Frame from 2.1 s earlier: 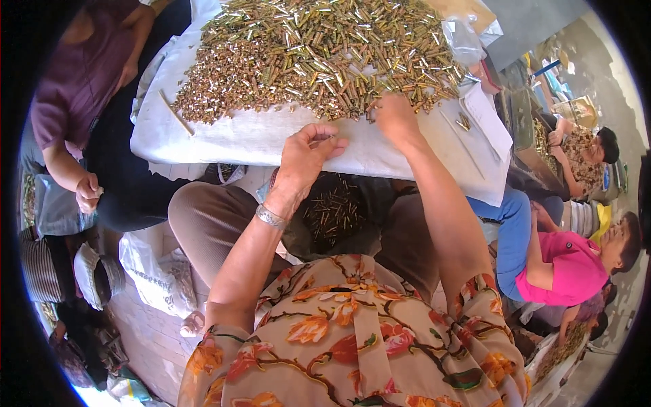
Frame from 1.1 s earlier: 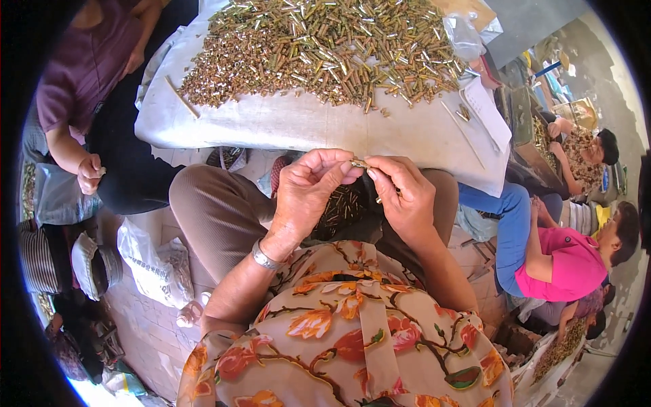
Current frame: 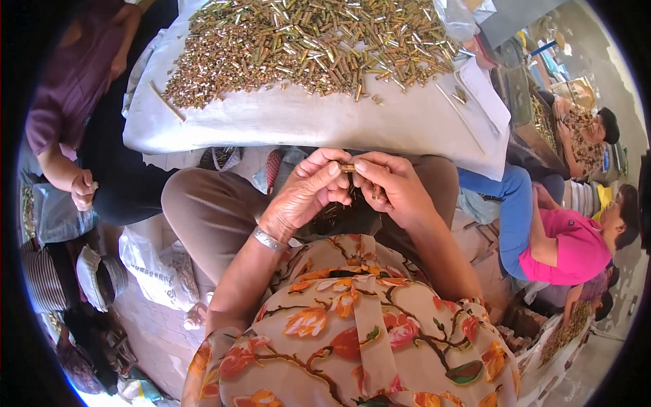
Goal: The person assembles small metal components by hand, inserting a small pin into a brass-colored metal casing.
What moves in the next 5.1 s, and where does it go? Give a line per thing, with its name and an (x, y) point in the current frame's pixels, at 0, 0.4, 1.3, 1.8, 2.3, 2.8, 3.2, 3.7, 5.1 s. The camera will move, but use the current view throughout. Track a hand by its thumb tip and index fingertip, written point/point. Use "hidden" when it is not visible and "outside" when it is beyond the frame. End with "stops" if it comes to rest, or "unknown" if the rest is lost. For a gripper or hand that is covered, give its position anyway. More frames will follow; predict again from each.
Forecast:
brass casing: hidden hidden (370, 134) (365, 137) (355, 148) (352, 156) (355, 163) hidden hidden
brass casing: hidden hidden hidden hidden hidden hidden hidden (368, 152) (354, 153)
left hand: (335, 166)/(347, 157) (320, 105)/(317, 96) (320, 103)/(327, 95) (339, 138)/(345, 130) (339, 154)/(342, 142) (338, 161)/(335, 140) (344, 173)/(345, 154) (343, 152)/(346, 143) (337, 155)/(343, 146)
right hand: (366, 167)/(353, 169) (364, 133)/(371, 124) (369, 135)/(371, 127) (373, 142)/(372, 133) (366, 155)/(366, 143) (364, 161)/(362, 151) (370, 161)/(363, 155) (379, 140)/(366, 146) (370, 157)/(364, 146)

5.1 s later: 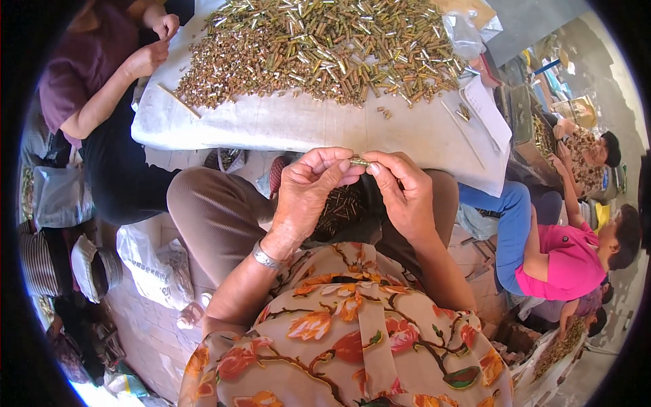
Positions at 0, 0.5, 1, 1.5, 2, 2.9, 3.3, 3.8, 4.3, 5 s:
brass casing: (360, 162) (359, 164) (361, 197) hidden hidden hidden hidden hidden hidden hidden
brass casing: hidden hidden hidden hidden (384, 100) (379, 152) (373, 160) (363, 165) (363, 186) (351, 174)
small brass plug: hidden hidden hidden hidden hidden (356, 148) (356, 159) (351, 163) hidden hidden
left hand: (343, 163)/(350, 155) (345, 169)/(350, 157) (350, 200)/(356, 196) (337, 107)/(337, 99) (343, 106)/(346, 101) (348, 152)/(352, 142) (349, 166)/(348, 148) (349, 169)/(345, 151) (350, 191)/(357, 178) (333, 171)/(343, 169)
right hand: (375, 167)/(370, 156) (376, 169)/(371, 156) (375, 189)/(361, 189) (372, 100)/(366, 102) (375, 105)/(380, 99) (385, 156)/(386, 145) (377, 168)/(378, 157) (376, 170)/(378, 160) (375, 183)/(368, 175) (369, 173)/(361, 166)

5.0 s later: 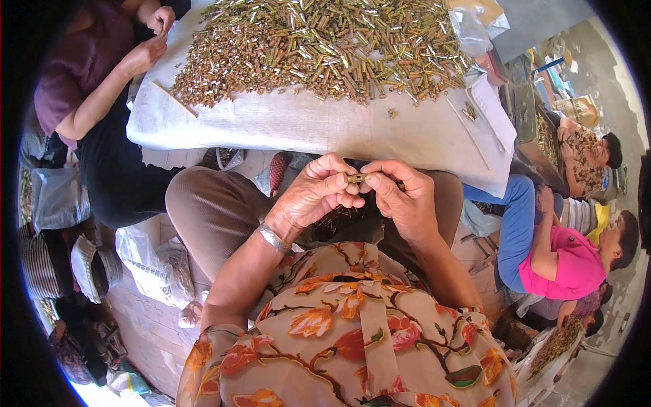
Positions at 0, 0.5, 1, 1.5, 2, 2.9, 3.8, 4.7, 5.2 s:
brass casing: hidden hidden hidden hidden (388, 85) (375, 161) (369, 171) (360, 187) (355, 172)
handful of brass casings: (400, 185) (399, 180) (402, 161) (404, 145) (402, 157) (397, 183) (402, 192) (386, 208) (374, 199)
left hand: (337, 174)/(347, 173) (339, 163)/(347, 165) (341, 167)/(349, 164) (332, 132)/(331, 130) (323, 102)/(320, 99) (352, 169)/(358, 160) (350, 173)/(355, 166) (342, 187)/(354, 179) (338, 169)/(348, 168)
right hand: (375, 177)/(366, 170) (374, 170)/(369, 165) (372, 170)/(366, 168) (402, 118)/(391, 120) (385, 88)/(390, 86) (382, 164)/(386, 154) (380, 179)/(382, 167) (374, 185)/(366, 179) (371, 173)/(362, 170)

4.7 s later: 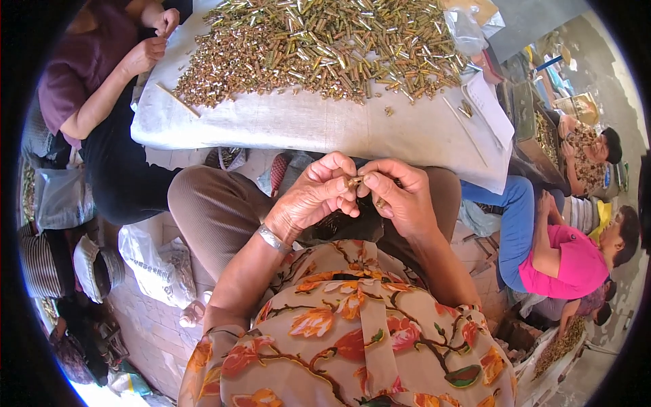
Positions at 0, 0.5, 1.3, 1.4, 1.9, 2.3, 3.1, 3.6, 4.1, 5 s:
brass casing: (356, 181) (352, 167) (354, 164) (353, 164) hidden hidden hidden hidden hidden hidden
brass casing: hidden hidden hidden hidden hidden hidden hidden (358, 130) (376, 161) (367, 189)
small brass plug: hidden hidden hidden hidden hidden hidden hidden (332, 137) (358, 159) hidden
handful of brass casings: (382, 201) (371, 193) (373, 187) (373, 187) (354, 183) hidden hidden hidden hidden hidden
left hand: (339, 181)/(350, 173) (336, 165)/(345, 163) (339, 163)/(350, 159) (337, 164)/(348, 160) (342, 159)/(342, 156) (332, 103)/(326, 93) (313, 120)/(318, 111) (328, 139)/(329, 130) (354, 164)/(352, 147) (355, 184)/(362, 179)
right hand: (370, 178)/(362, 173) (367, 167)/(359, 166) (368, 162)/(361, 163) (367, 162)/(362, 164) (362, 178)/(360, 178) (349, 70)/(352, 55) (354, 93)/(345, 88) (357, 130)/(357, 120) (382, 167)/(384, 153) (382, 184)/(370, 181)

